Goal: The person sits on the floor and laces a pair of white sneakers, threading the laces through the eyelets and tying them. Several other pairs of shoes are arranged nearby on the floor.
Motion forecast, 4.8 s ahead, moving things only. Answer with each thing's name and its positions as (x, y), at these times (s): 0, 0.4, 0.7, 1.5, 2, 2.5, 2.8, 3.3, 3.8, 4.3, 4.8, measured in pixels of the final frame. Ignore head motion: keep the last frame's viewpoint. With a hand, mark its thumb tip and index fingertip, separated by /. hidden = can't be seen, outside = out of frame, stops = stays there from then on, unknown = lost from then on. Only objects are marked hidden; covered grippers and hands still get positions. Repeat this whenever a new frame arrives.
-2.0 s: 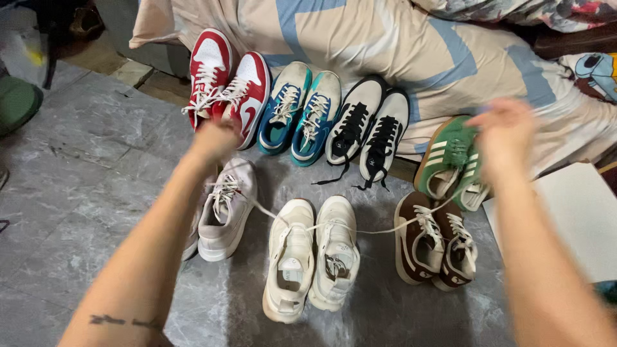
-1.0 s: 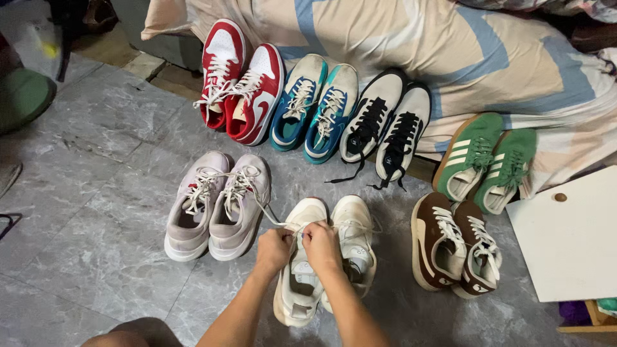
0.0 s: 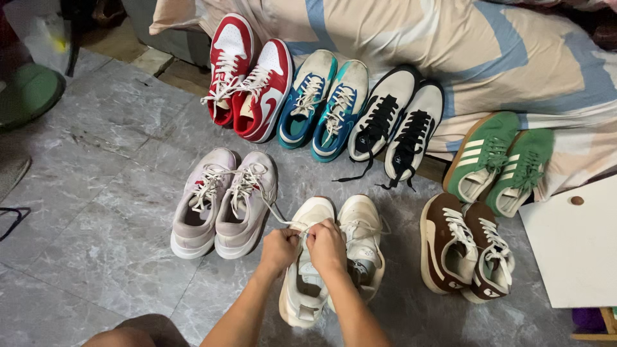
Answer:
white shoelace: (302, 228) (303, 227) (301, 229) (294, 232) (296, 232) (291, 234) (294, 234) (297, 233) stops
right hand: (309, 235)/(311, 234) (316, 227)/(314, 225) (313, 224)/(308, 225) (301, 234)/(298, 232) (300, 227)/(300, 228) (299, 230)/(299, 229) (300, 228)/(297, 228) (302, 227)/(296, 226) (300, 227)/(298, 227) (301, 228)/(300, 229) (316, 235)/(303, 229)

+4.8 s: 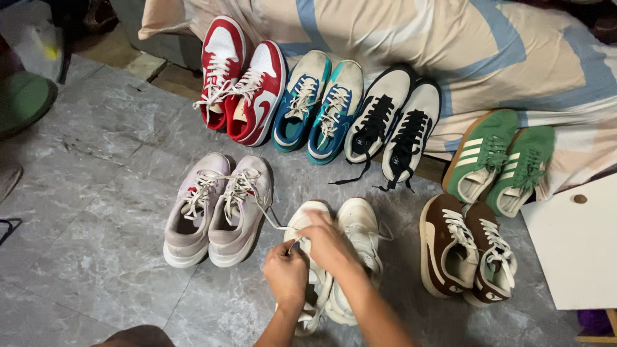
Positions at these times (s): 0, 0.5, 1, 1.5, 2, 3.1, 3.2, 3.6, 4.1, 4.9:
white shoelace: (297, 234) (299, 232) (305, 240) (305, 243) (310, 238) (311, 236) (311, 240) (314, 241) (313, 244) (316, 239)
left hand: (292, 247)/(292, 242) (293, 246)/(290, 240) (297, 249)/(295, 239) (310, 250)/(298, 238) (306, 248)/(297, 238) (309, 238)/(301, 230) (308, 241)/(301, 228) (309, 241)/(307, 231) (308, 236)/(308, 229) (300, 239)/(305, 237)
right hand: (315, 240)/(301, 233) (301, 243)/(304, 241) (309, 309)/(315, 309) outside (320, 264)/(317, 259) (322, 243)/(319, 241) (322, 249)/(319, 245) (314, 267)/(320, 269) (313, 255)/(316, 251) (327, 238)/(324, 234)

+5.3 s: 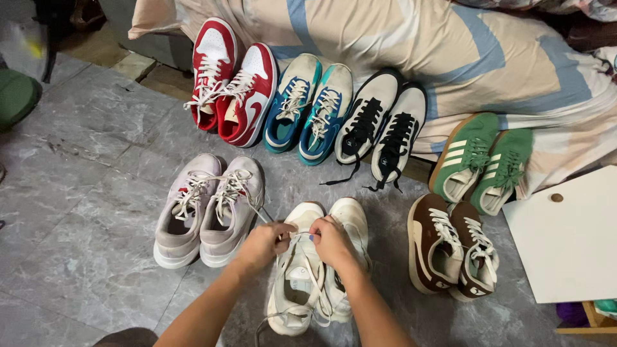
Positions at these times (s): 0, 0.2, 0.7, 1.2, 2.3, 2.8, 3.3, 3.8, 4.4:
left hand: (286, 243)/(293, 234) (293, 240)/(294, 234) (290, 238)/(294, 231) (289, 241)/(293, 234) (300, 244)/(287, 236) (294, 244)/(289, 233) (293, 238)/(293, 234) (294, 235)/(288, 236) (296, 243)/(292, 231)
right hand: (313, 236)/(312, 232) (313, 237)/(311, 232) (312, 236)/(312, 232) (315, 235)/(312, 232) (314, 237)/(313, 233) (301, 252)/(301, 244) (307, 245)/(305, 235) (301, 264)/(302, 247) (306, 260)/(305, 249)

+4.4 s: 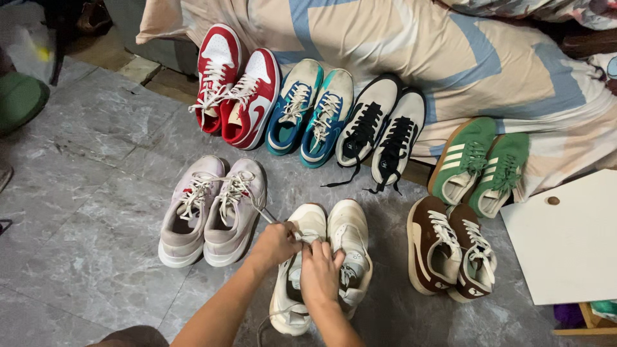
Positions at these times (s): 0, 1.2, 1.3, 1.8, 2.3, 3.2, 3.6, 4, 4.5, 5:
right hand: (308, 260)/(306, 250) (298, 261)/(305, 260) (299, 260)/(304, 260) (298, 277)/(305, 279) (324, 235)/(319, 229) (323, 233)/(320, 230) (325, 234)/(318, 229) (322, 236)/(318, 233) (320, 239)/(315, 231) (301, 247)/(302, 246)

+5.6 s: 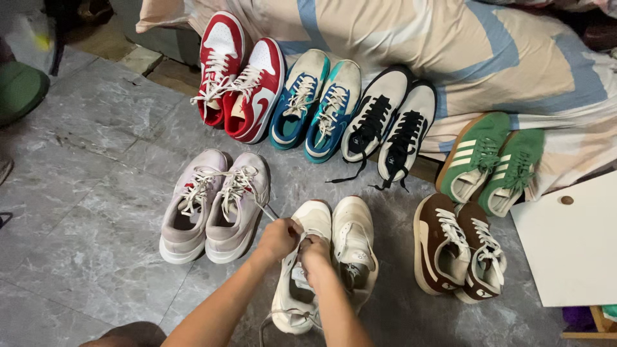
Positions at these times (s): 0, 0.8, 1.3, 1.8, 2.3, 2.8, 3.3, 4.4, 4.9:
white shoelace: (304, 236) (300, 234) (300, 234) (303, 229) (301, 232) (316, 160) (320, 234) (321, 224) (319, 226)
left hand: (295, 234)/(297, 231) (303, 237)/(294, 232) (296, 242)/(297, 231) (303, 235)/(302, 232) (277, 166)/(283, 170) (294, 48)/(311, 52) (344, 136)/(336, 137) (317, 241)/(315, 243) (319, 246)/(318, 243)
right hand: (303, 243)/(297, 241) (304, 242)/(298, 237) (300, 254)/(298, 254) (323, 257)/(313, 232) (323, 254)/(329, 241) (323, 253)/(323, 248) (327, 237)/(330, 222) (336, 234)/(339, 229) (329, 236)/(333, 237)

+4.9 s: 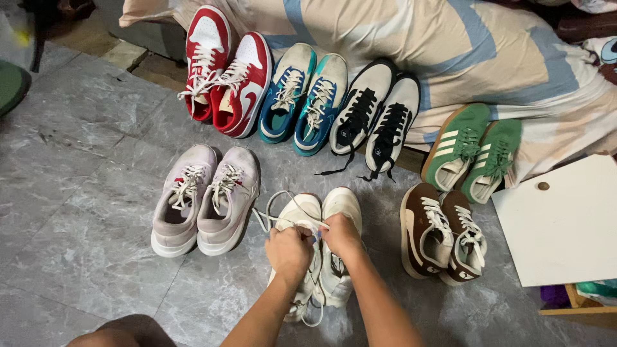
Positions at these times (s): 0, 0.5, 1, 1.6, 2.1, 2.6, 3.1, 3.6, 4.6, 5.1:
white shoelace: (308, 220) (306, 221) (298, 226) (297, 226) (303, 228) (306, 234) (272, 227) (263, 226) (305, 251) (308, 251)
left hand: (309, 239)/(308, 237) (310, 242)/(311, 238) (307, 243)/(308, 241) (306, 242)/(310, 237) (310, 242)/(311, 239) (302, 238)/(298, 236) (152, 221)/(148, 218) (46, 222)/(24, 211) (300, 241)/(297, 237) (302, 237)/(297, 234)
right hand: (319, 229)/(324, 230) (322, 228)/(322, 227) (316, 236)/(316, 233) (317, 233)/(313, 219) (324, 235)/(324, 212) (317, 243)/(327, 221) (316, 242)/(320, 239) stops

